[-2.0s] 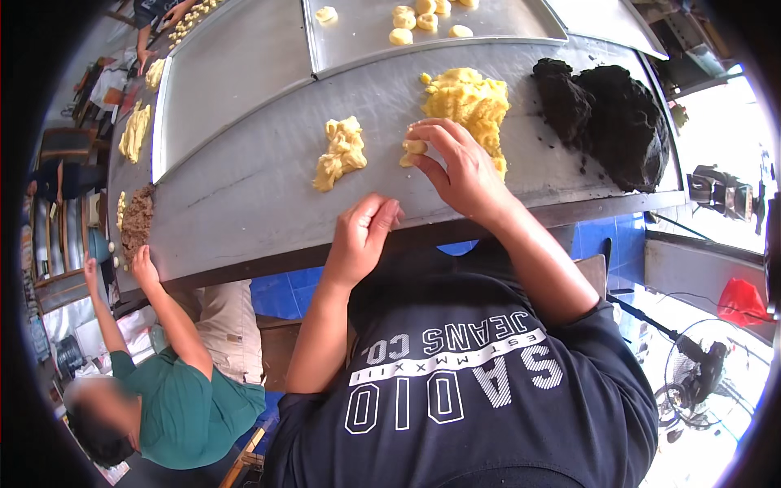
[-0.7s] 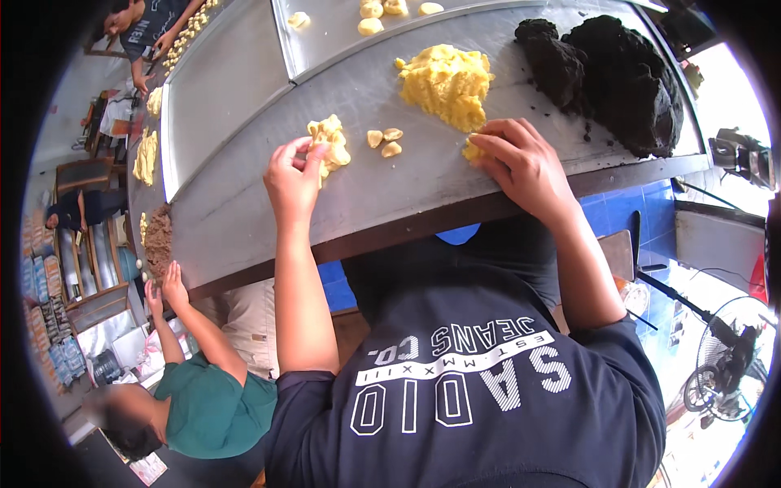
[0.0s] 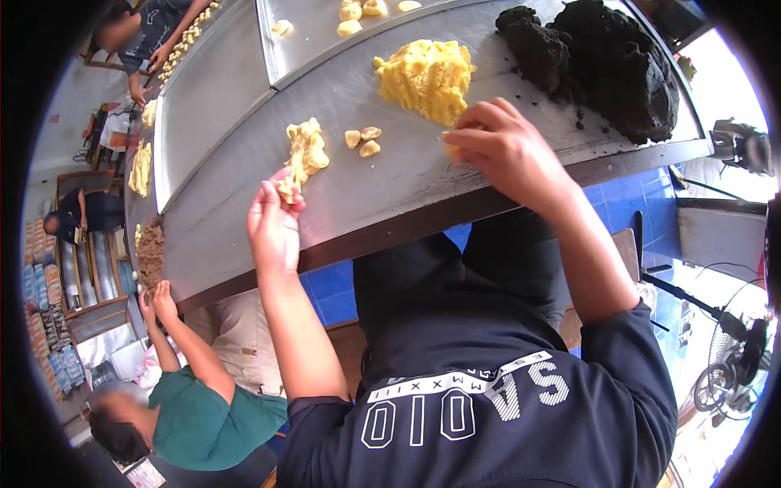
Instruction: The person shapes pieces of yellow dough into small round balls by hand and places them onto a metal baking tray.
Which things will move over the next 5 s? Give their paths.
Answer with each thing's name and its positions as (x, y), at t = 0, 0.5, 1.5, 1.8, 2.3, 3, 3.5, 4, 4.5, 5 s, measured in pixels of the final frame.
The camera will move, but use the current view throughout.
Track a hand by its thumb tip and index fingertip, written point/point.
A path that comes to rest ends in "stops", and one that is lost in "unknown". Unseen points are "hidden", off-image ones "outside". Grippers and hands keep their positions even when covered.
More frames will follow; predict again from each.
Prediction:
small pale dough piece: (287, 190) (305, 195) (360, 196) (342, 194) (353, 198) (354, 199) (354, 200) (359, 196) (303, 191) (343, 181)
small yellow filling piece: (453, 148) (391, 197) (457, 145) (457, 147) (457, 150) (457, 142) (474, 149) (389, 171) (395, 174) (401, 177)
left hand: (271, 182)/(285, 170) (310, 188)/(312, 171) (372, 204)/(361, 180) (360, 200)/(346, 185) (369, 219)/(366, 193) (421, 142)/(407, 153) (336, 192)/(330, 186) (349, 198)/(340, 197) (281, 200)/(285, 192) (324, 186)/(317, 170)
right hand: (467, 154)/(456, 144) (407, 200)/(404, 200) (465, 157)/(461, 137) (450, 146)/(459, 140) (465, 161)/(464, 147) (467, 149)/(464, 139) (488, 155)/(482, 143) (408, 172)/(389, 163) (385, 200)/(376, 197) (419, 195)/(408, 181)

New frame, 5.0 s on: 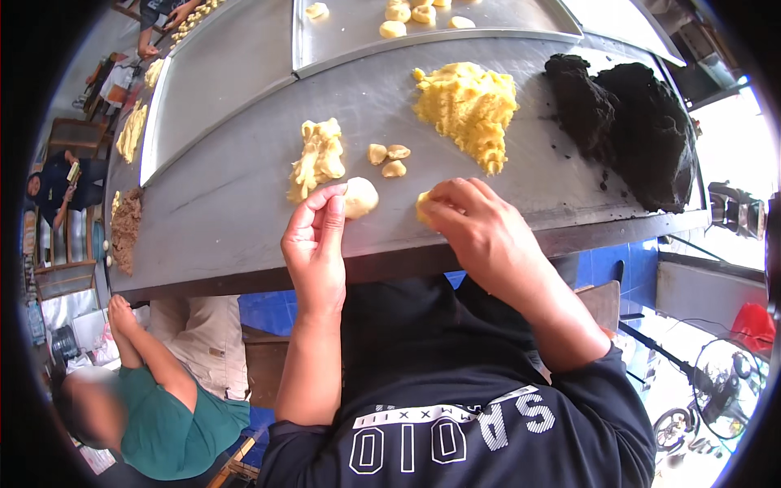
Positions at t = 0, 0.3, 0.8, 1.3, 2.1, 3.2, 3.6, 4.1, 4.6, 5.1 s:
small pale dough piece: (358, 198) (390, 184) (387, 231) (396, 246) (401, 224) (401, 243) (406, 248) (363, 227) (367, 224) (387, 213)
small yellow filling piece: (425, 207) (392, 194) (389, 232) (398, 245) (403, 224) (402, 243) (406, 247) hidden hidden hidden
left hand: (336, 200)/(330, 178) (374, 209)/(375, 172) (415, 231)/(394, 208) (433, 270)/(413, 225) (440, 243)/(411, 213) (443, 272)/(425, 234) (453, 257)/(413, 245) (400, 221)/(388, 241) (400, 212)/(393, 235) (393, 219)/(396, 186)
right hand: (440, 230)/(433, 213) (415, 219)/(403, 201) (415, 264)/(400, 246) (423, 271)/(407, 253) (495, 179)/(486, 164) (437, 255)/(439, 245) (447, 223)/(455, 204) (477, 177)/(473, 171) (473, 178)/(470, 175) (481, 172)/(477, 173)

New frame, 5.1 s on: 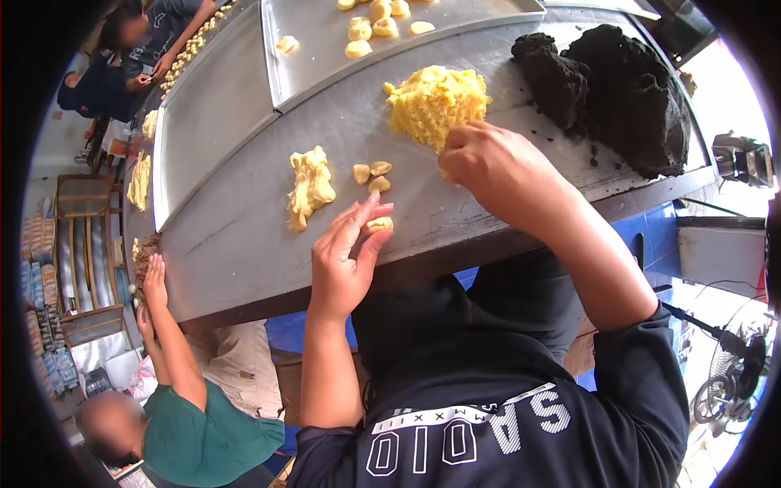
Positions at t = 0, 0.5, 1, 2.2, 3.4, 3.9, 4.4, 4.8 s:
small pale dough piece: (361, 173) (361, 173) (361, 173) (357, 178) hidden (371, 227) (372, 225) (390, 251)
small yellow filling piece: (448, 174) (447, 189) (467, 171) hidden hidden (460, 192) (388, 224) (391, 248)
left hand: (387, 230)/(383, 199) (381, 239)/(376, 201) (378, 243)/(370, 212) (355, 181)/(349, 174) (439, 188)/(431, 191) (357, 221)/(354, 217) (388, 229)/(384, 202) (439, 266)/(410, 233)
right hand: (464, 170)/(462, 172) (459, 199)/(438, 190) (472, 193)/(468, 178) (468, 208)/(461, 207) (466, 168)/(471, 163) (474, 210)/(455, 190) (413, 232)/(406, 211) (423, 264)/(406, 239)

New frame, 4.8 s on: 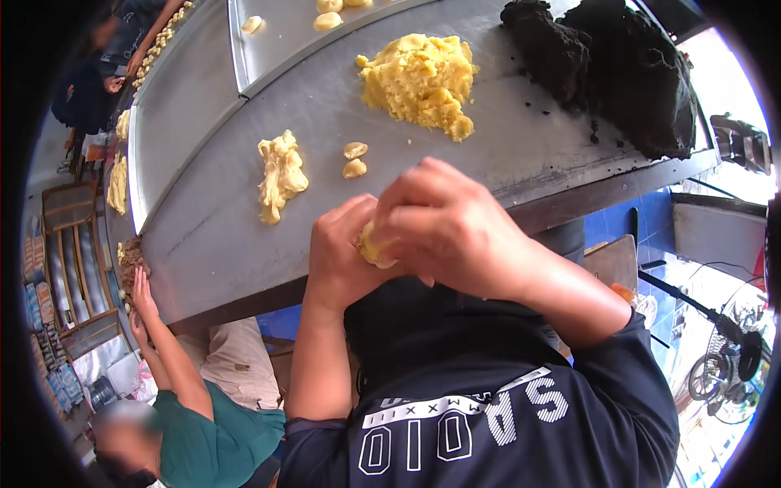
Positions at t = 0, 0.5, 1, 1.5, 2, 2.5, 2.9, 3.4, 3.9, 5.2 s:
small pale dough piece: (371, 245) (366, 228) (353, 233) (386, 254) (366, 242) (340, 222) (346, 221) (353, 220) (356, 243) (348, 241)
small yellow filling piece: (371, 243) (369, 224) (356, 219) hidden hidden hidden hidden hidden hidden hidden
small yellow filling piece: hidden hidden hidden hidden hidden hidden hidden (420, 130) (418, 173) hidden
left hand: (426, 258)/(392, 224) (406, 251)/(382, 214) (399, 243)/(376, 213) (427, 275)/(393, 241) (410, 228)/(385, 220) (355, 201)/(355, 223) (345, 166)/(361, 199) (358, 212)/(344, 171) (355, 248)/(353, 214) (347, 197)/(334, 204)
right hand: (406, 260)/(386, 235) (441, 175)/(435, 144) (432, 176)/(425, 151) (385, 245)/(352, 192) (388, 234)/(390, 215) (445, 143)/(437, 130) (400, 122)/(382, 98) (448, 155)/(433, 146) (435, 185)/(425, 179) (449, 170)/(441, 169)

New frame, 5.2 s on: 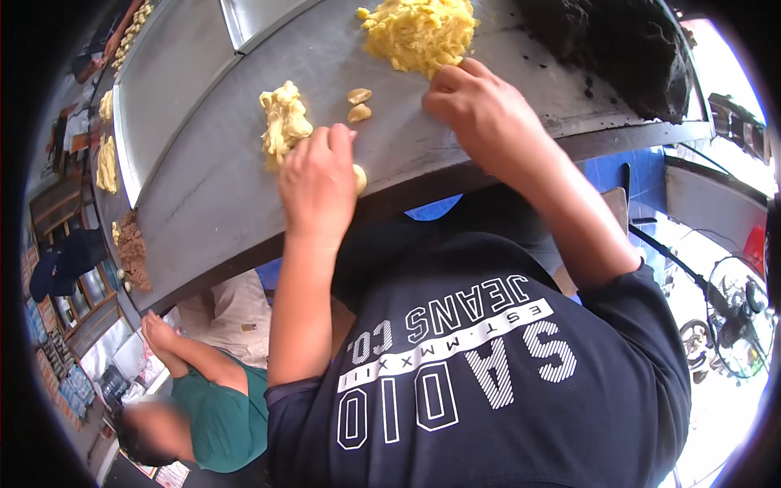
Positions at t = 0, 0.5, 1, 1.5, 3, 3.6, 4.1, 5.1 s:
small pale dough piece: (359, 113) (359, 113) (353, 139) (348, 163) (347, 171) (362, 163) (365, 163) (372, 162)
small yellow filling piece: hidden (449, 94) (451, 93) (455, 99) (447, 118) (370, 162) stops
left hand: (353, 138)/(340, 146) (368, 106)/(337, 98) (343, 140)/(335, 127) (358, 170)/(345, 147) (332, 171)/(325, 159) (387, 162)/(370, 146) (421, 194)/(383, 161) (423, 190)/(381, 153)
right hand: (453, 113)/(445, 111) (455, 119)/(445, 103) (462, 103)/(457, 90) (466, 115)/(459, 94) (465, 134)/(450, 109) (395, 175)/(385, 158) (371, 174)/(353, 142) (433, 110)/(422, 99)

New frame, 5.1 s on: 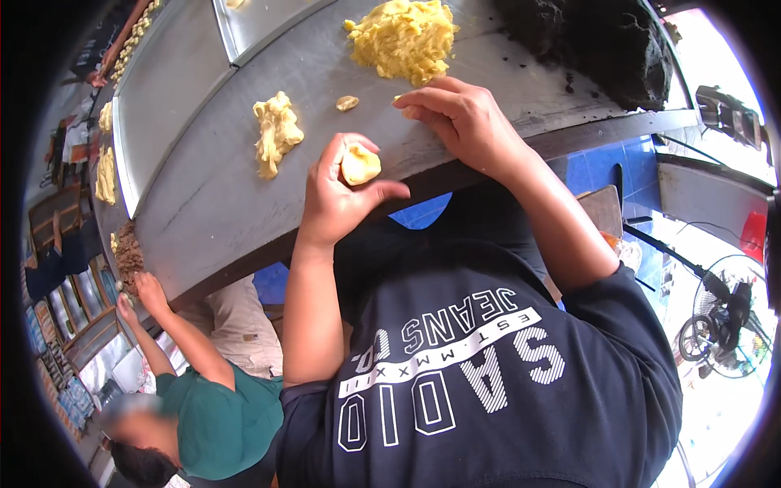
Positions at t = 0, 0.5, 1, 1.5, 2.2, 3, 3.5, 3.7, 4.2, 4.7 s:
small pale dough piece: (359, 163) (379, 180) (347, 182) (314, 142) (304, 196) (369, 168) (362, 179) (360, 173) (357, 180) (364, 180)
small yellow filling piece: (360, 162) (379, 179) hidden hidden hidden hidden hidden hidden hidden hidden
small yellow filling piece: hidden hidden hidden hidden hidden hidden (419, 121) (414, 123) (442, 107) (434, 94)
large yellow filling mound: (403, 39) (403, 39) (403, 39) (420, 23) (390, 49) (405, 63) stops
left hand: (411, 191)/(369, 157) (420, 206)/(385, 173) (395, 177)/(378, 178) (350, 124)/(321, 122) (337, 182)/(330, 194) (368, 164)/(358, 120) (362, 184)/(359, 150) (372, 179)/(347, 140) (356, 173)/(343, 173) (365, 138)/(351, 147)
right hand: (416, 113)/(406, 103) (396, 176)/(393, 136) (426, 91)/(421, 78) (353, 59)/(349, 57) (398, 123)/(382, 102) (434, 118)/(431, 112) (428, 130)/(416, 118) (436, 136)/(417, 113) (461, 121)/(437, 98) (448, 116)/(439, 102)

